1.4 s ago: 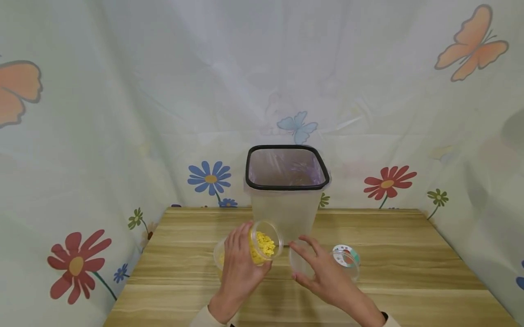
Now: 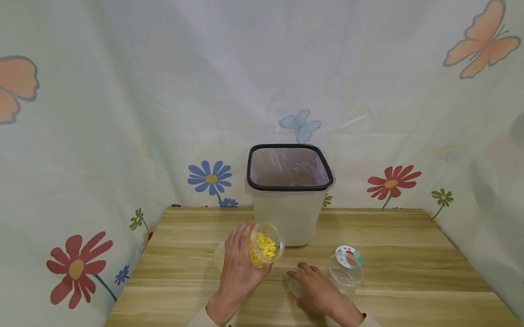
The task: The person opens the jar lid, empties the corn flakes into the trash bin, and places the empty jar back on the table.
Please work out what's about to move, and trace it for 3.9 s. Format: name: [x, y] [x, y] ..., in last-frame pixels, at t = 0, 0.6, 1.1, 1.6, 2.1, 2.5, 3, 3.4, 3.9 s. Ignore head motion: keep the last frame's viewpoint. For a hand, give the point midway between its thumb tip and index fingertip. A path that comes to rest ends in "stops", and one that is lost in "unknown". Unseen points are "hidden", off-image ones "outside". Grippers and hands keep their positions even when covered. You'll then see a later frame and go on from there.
clear plastic jar: [261, 245] [263, 246] [262, 243] [262, 238] [261, 217] [260, 197] [261, 179] [260, 168] [260, 160]
left hand: [267, 241] [269, 241] [268, 238] [268, 233] [266, 214] [263, 195] [265, 178] [264, 166] [263, 159]
right hand: [297, 284] [293, 277] [290, 262] [298, 246] [312, 218] [317, 199] [318, 178] [317, 164] [317, 156]

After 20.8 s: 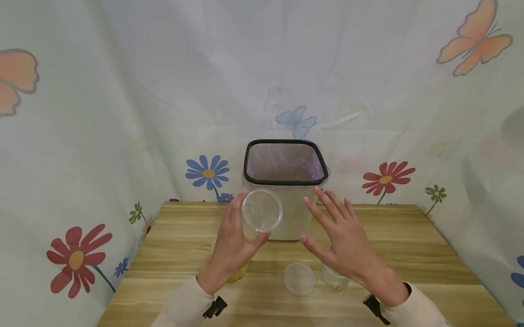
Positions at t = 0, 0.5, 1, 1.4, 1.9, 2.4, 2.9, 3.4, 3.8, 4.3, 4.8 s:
clear plastic jar: [259, 215] [260, 229] [265, 237] [271, 243] [276, 251] [276, 255] stops
left hand: [262, 212] [265, 226] [269, 235] [274, 241] [278, 247] [277, 250] [277, 251] [277, 251] [281, 247] [283, 243] [281, 242]
right hand: [305, 216] [301, 231] [299, 241] unknown

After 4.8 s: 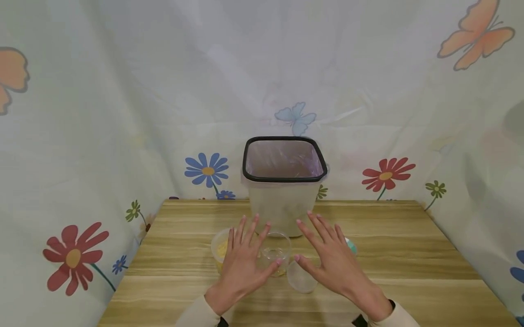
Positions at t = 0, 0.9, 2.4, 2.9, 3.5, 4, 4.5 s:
lidded plastic jar of corn flakes: [228, 253] [228, 253] [230, 252] [230, 252] [230, 251] [232, 242] [239, 231]
left hand: [280, 239] [243, 233] [230, 249] [234, 249] [236, 247] [237, 239] [244, 230]

